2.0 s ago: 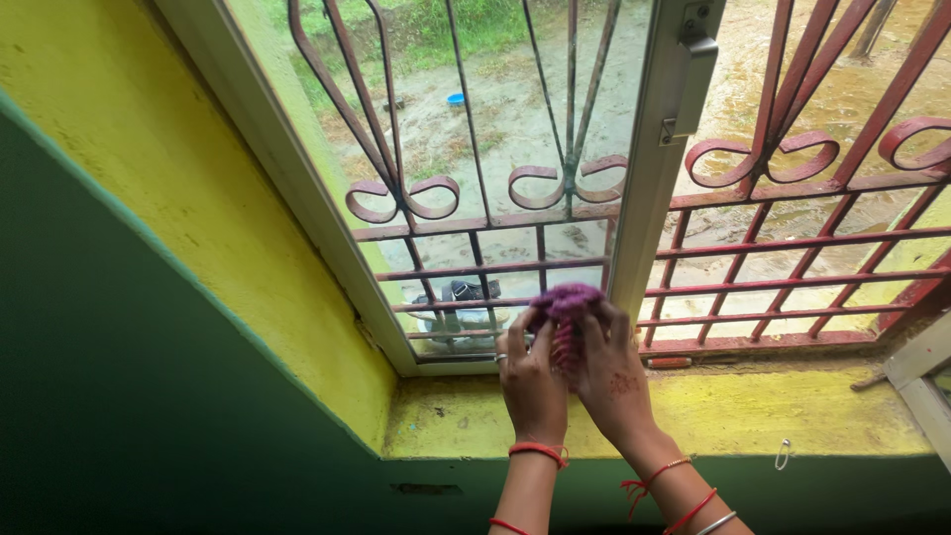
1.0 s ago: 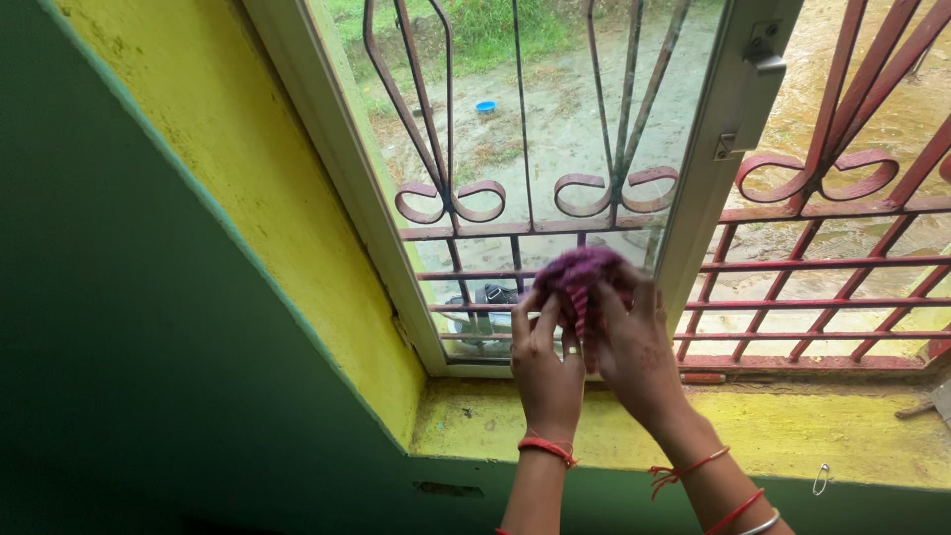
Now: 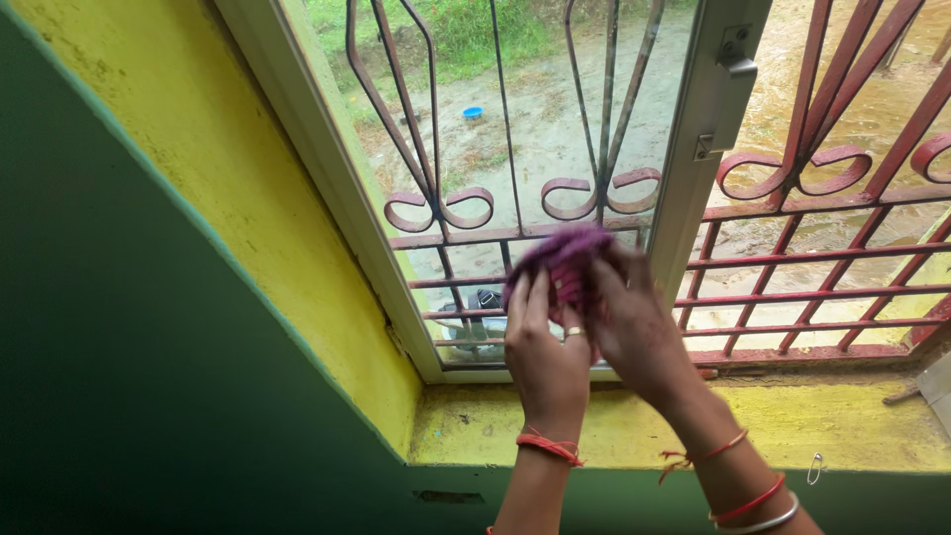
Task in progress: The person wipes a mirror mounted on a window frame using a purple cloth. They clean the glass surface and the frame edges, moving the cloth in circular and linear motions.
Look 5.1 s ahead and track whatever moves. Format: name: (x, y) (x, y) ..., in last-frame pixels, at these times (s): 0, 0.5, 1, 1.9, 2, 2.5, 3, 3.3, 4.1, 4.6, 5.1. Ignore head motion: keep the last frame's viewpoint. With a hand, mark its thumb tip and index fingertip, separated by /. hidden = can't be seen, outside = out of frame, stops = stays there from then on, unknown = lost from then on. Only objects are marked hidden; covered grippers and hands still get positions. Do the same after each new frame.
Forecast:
purple striped cloth: (565, 265) (561, 257) (580, 338) (571, 347) (569, 327) (559, 117) (544, 235) (529, 299) (428, 196) (495, 323) (546, 105)
left hand: (564, 308)/(538, 266) (579, 321)/(547, 268) (584, 400)/(568, 351) (589, 392)/(545, 350) (589, 372)/(543, 332) (558, 215)/(532, 134) (548, 304)/(520, 252) (529, 367)/(504, 315) (439, 299)/(387, 241) (533, 374)/(489, 340) (502, 317)/(477, 257)
right hand: (579, 307)/(583, 256) (578, 299)/(586, 245) (598, 380)/(609, 341) (599, 389)/(596, 343) (595, 361)/(595, 324) (572, 145)/(566, 108) (564, 269)/(547, 251) (549, 334)/(524, 310) (424, 242)/(386, 222) (519, 349)/(475, 326) (514, 173)/(526, 108)

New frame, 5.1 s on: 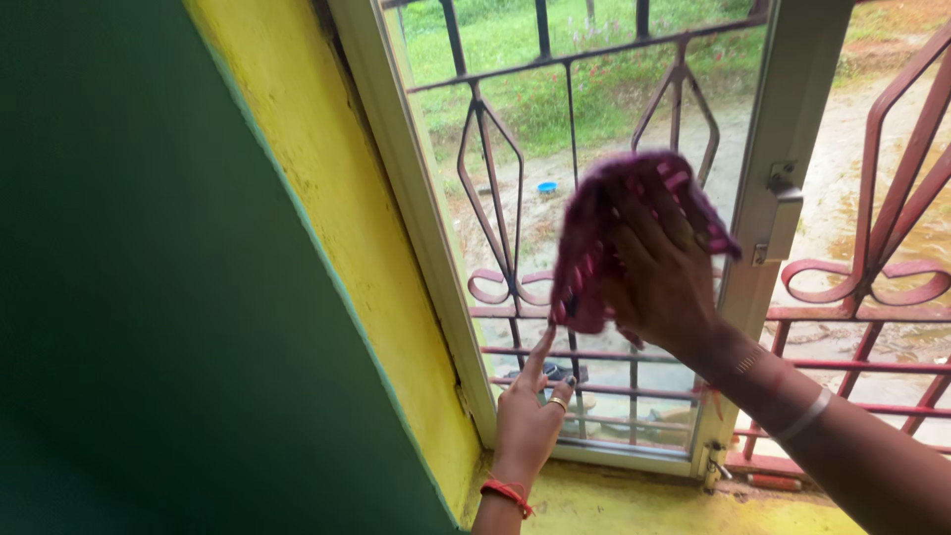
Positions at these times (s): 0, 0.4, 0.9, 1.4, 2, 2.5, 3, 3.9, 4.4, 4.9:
purple striped cloth: (624, 223) (534, 222) (572, 288) outside outside outside outside outside outside outside
left hand: (569, 387)/(551, 331) (548, 371)/(499, 330) (524, 303)/(471, 256) (428, 161)/(380, 101) (376, 8)/outside (366, 41)/outside outside outside outside outside
right hand: (594, 271)/(608, 223) (504, 287)/(493, 242) (573, 329)/(527, 303) (427, 58)/outside outside outside outside outside outside outside

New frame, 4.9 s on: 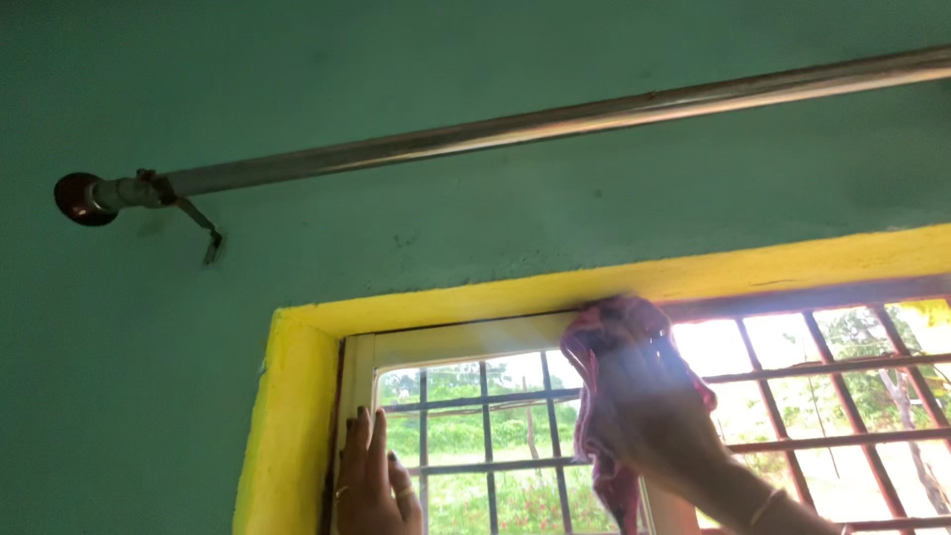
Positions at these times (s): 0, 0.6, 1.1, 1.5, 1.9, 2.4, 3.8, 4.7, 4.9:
purple striped cloth: (621, 364) (662, 468) (651, 468) (613, 476) outside (665, 521) outside outside outside
left hand: (388, 457)/(378, 410) (525, 522)/(528, 464) outside/(499, 496) outside outside outside outside outside outside
right hand: (594, 414)/(602, 376) (621, 511)/(621, 440) (615, 521)/(607, 449) outside/(560, 482) outside outside/(628, 507) outside outside outside

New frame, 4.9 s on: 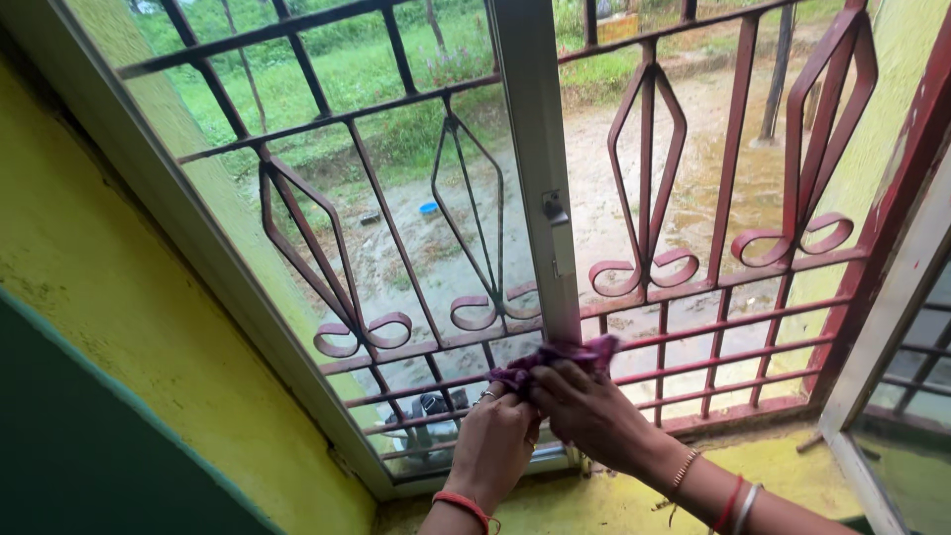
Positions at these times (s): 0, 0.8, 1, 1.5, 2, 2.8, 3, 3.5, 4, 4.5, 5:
purple striped cloth: (553, 364) (547, 412) (552, 418) (545, 356) (548, 427) (487, 423) (512, 447) (528, 459) (473, 483) (464, 499) (524, 499)
left hand: (537, 420)/(529, 420) (547, 450)/(521, 405) (548, 458)/(518, 402) (528, 417)/(501, 357) (523, 497)/(494, 425) (483, 480)/(443, 434) (513, 509)/(468, 461) (537, 517)/(496, 465) (466, 522)/(428, 483) (467, 528)/(438, 499) (526, 524)/(504, 490)
right hand: (552, 422)/(531, 388) (570, 463)/(542, 418) (578, 464)/(546, 429) (540, 418)/(517, 368) (559, 474)/(519, 444) (491, 466)/(455, 450) (519, 489)/(482, 468) (533, 497)/(510, 467) (467, 510)/(446, 491) (471, 527)/(448, 510) (541, 509)/(526, 490)

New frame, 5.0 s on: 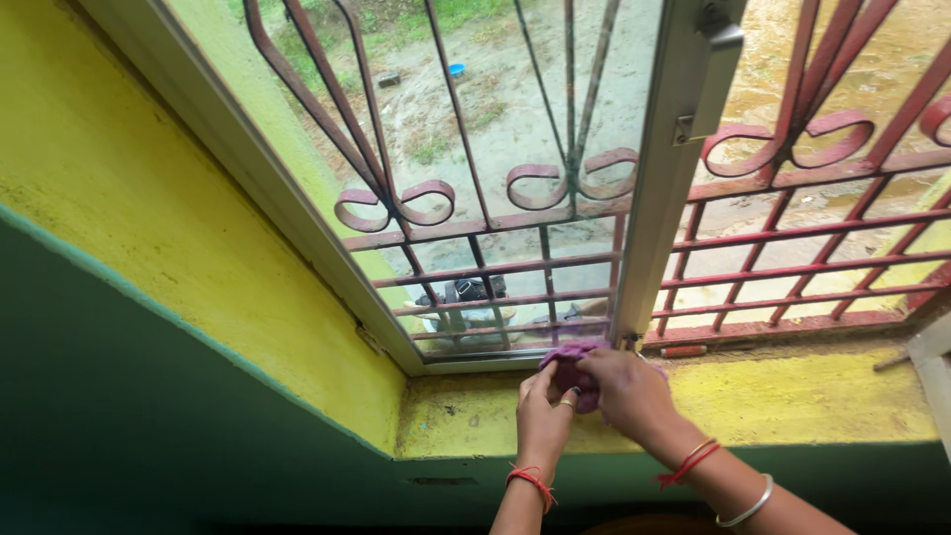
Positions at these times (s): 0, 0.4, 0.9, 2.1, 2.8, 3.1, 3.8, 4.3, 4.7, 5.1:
purple striped cloth: (575, 369) (596, 275) (595, 345) (782, 333) outside outside hidden hidden hidden hidden
left hand: (574, 392)/(551, 359) (570, 349)/(586, 331) (564, 372)/(585, 371) (789, 348)/(786, 312) outside outside unknown
right hand: (595, 381)/(580, 361) (612, 343)/(591, 287) (598, 389)/(588, 358) (795, 348)/(805, 307) outside outside unknown

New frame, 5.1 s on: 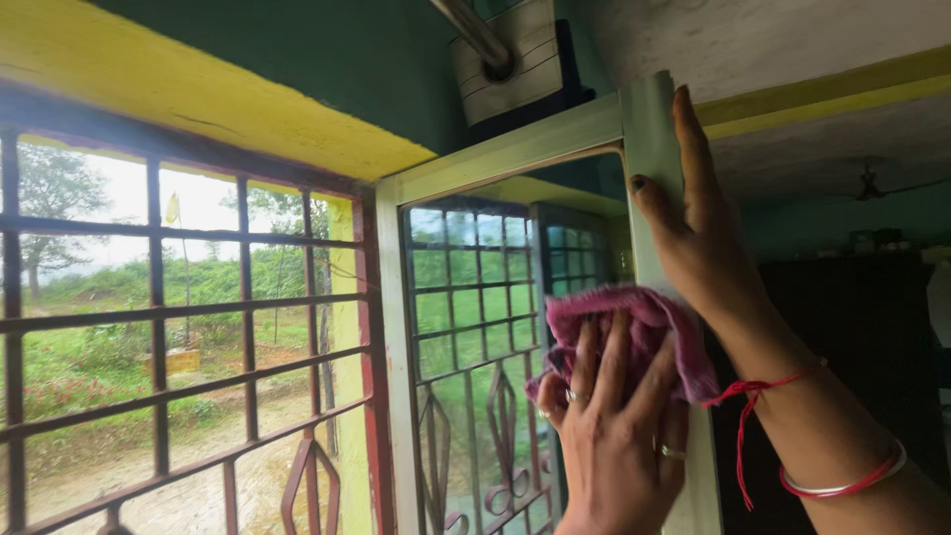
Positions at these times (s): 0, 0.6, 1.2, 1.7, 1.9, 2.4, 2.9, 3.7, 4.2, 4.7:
purple striped cloth: (627, 339) (596, 236) (520, 184) (636, 298) (646, 369) (649, 486) outside outside outside outside
window sash with mirror-like glass: (528, 334) (531, 339) (543, 340) (547, 361) (547, 359) (547, 411) (564, 492) outside outside outside
left hand: (673, 406)/(673, 331) (633, 290)/(636, 225) (569, 212)/(552, 162) (678, 358)/(695, 308) (679, 430)/(704, 383) outside/(715, 511) outside outside outside outside
right hand: (641, 187)/(684, 93) (676, 197)/(684, 117) (676, 189)/(700, 120) (737, 198)/(705, 139) (719, 251)/(713, 183) (728, 405)/(740, 334) (749, 525)/(754, 436) outside/(765, 527) outside outside

